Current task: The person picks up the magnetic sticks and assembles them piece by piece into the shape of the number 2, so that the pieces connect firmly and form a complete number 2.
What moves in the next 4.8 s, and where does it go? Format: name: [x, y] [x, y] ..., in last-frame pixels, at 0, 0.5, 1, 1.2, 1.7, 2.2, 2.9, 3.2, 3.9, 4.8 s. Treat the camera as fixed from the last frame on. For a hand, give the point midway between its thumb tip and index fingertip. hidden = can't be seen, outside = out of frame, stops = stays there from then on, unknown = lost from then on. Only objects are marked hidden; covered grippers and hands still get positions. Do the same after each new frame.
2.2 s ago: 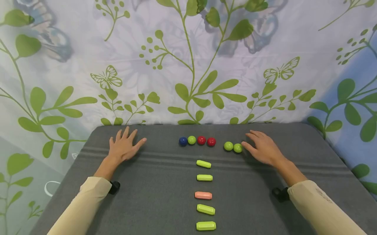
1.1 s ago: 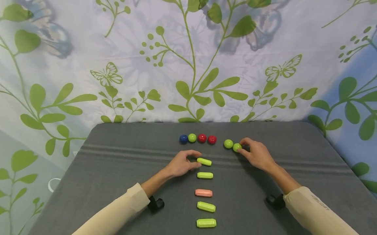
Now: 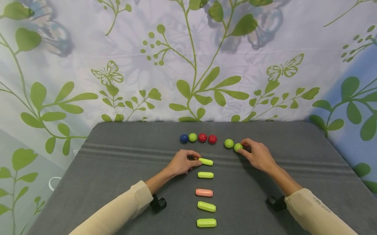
green ball: [238, 148] [238, 148] [241, 149] [237, 151] [224, 155] stops
left hand: [204, 162] [204, 163] [204, 162] [204, 162] [204, 163] [205, 163] [205, 163] [205, 163] [211, 156] [210, 158]
right hand: [243, 148] [243, 148] [244, 150] [240, 152] [227, 156] [226, 159] stops

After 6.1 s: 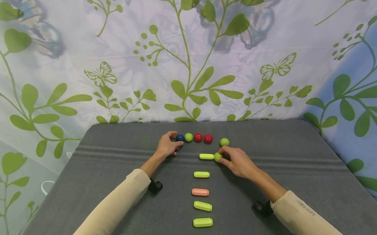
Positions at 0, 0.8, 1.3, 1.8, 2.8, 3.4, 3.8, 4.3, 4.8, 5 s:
blue ball: [180, 138] [180, 139] [180, 139] [186, 148] [195, 155] stops
left hand: [183, 138] [184, 138] [183, 140] [190, 149] [198, 156] stops
right hand: [221, 159] [221, 159] [221, 159] [221, 159] [221, 160] [220, 159] [220, 159] [220, 158] [209, 172] [206, 175]

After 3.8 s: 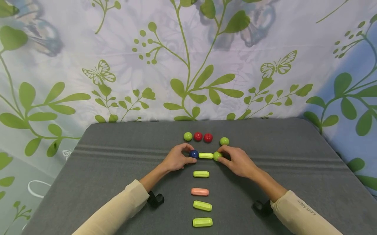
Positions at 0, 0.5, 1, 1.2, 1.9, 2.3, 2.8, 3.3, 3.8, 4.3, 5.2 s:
lime green magnetic stick: [201, 174] [201, 174] [201, 174] [201, 174] [201, 174] [202, 174] [211, 175] [210, 174] [211, 174] [219, 168] [219, 167]
right hand: [220, 158] [220, 157] [209, 171] [206, 175] [206, 176] [207, 176] [216, 177] [212, 176] [212, 175] [221, 169] [220, 167]

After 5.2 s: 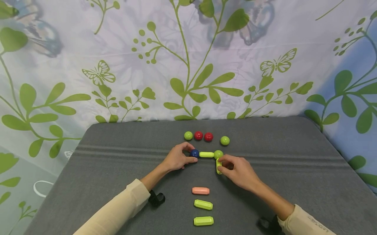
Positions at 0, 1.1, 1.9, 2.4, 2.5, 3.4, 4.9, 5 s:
right hand: [221, 166] [220, 170] [220, 169] [220, 169] [220, 168] [229, 140] stops

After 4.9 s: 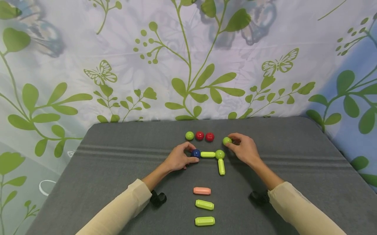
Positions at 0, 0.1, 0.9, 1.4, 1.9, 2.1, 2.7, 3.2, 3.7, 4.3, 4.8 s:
green ball: [227, 142] [227, 142] [222, 161] [222, 174] [224, 179] stops
right hand: [230, 141] [230, 142] [224, 162] [223, 174] [224, 180] [224, 180] [224, 179] [224, 173] [219, 171] stops

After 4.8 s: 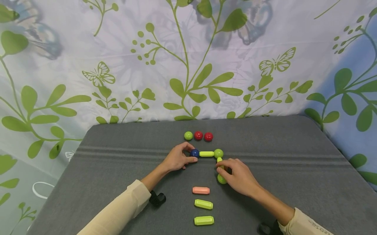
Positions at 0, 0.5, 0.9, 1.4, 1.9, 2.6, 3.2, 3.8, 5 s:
left hand: [198, 156] [198, 156] [198, 156] [198, 156] [198, 156] [198, 156] [197, 157] [204, 185] [202, 192]
right hand: [219, 169] [219, 170] [221, 170] [225, 175] stops

